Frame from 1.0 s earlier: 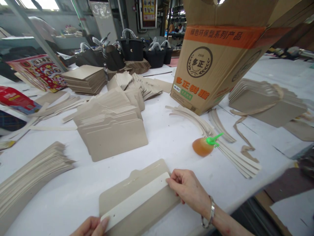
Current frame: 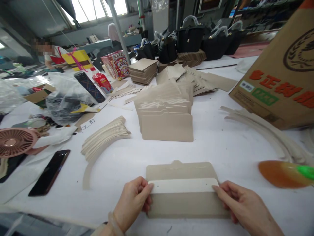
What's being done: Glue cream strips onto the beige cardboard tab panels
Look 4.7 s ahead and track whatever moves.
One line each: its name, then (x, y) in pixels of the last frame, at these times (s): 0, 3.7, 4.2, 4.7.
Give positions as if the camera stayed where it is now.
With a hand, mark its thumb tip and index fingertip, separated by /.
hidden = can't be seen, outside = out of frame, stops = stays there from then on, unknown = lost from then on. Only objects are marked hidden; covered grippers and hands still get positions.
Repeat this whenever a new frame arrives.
narrow cream strip: hidden hidden (197, 213) (180, 174)

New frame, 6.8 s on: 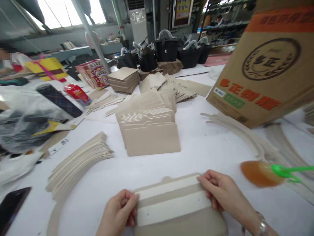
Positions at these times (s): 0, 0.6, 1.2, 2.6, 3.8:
left hand: (139, 194)/(134, 207) (136, 194)/(132, 198) (124, 187)/(124, 186) (134, 158)/(128, 149) (136, 156)/(128, 147)
right hand: (196, 177)/(203, 188) (195, 176)/(202, 183) (197, 163)/(198, 164) (181, 145)/(176, 136) (182, 146)/(177, 140)

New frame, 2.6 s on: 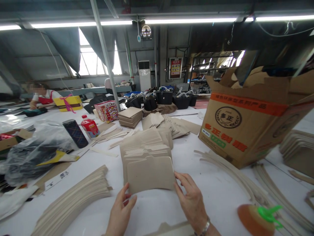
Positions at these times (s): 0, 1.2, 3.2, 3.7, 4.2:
beige cardboard tab panel: (150, 174) (152, 175) outside outside outside
right hand: (178, 182)/(173, 172) (180, 183)/(175, 176) outside outside (255, 230)/(261, 216)

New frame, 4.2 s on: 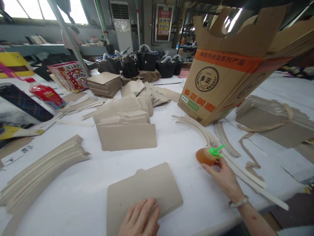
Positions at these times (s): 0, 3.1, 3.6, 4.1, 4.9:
amber glue bottle with green nozzle: (207, 156) (196, 190) (196, 188) (197, 193) (147, 206)
right hand: (205, 162)/(211, 153) (193, 195)/(200, 176) (192, 192)/(200, 175) (193, 196)/(201, 177) (146, 211)/(155, 185)

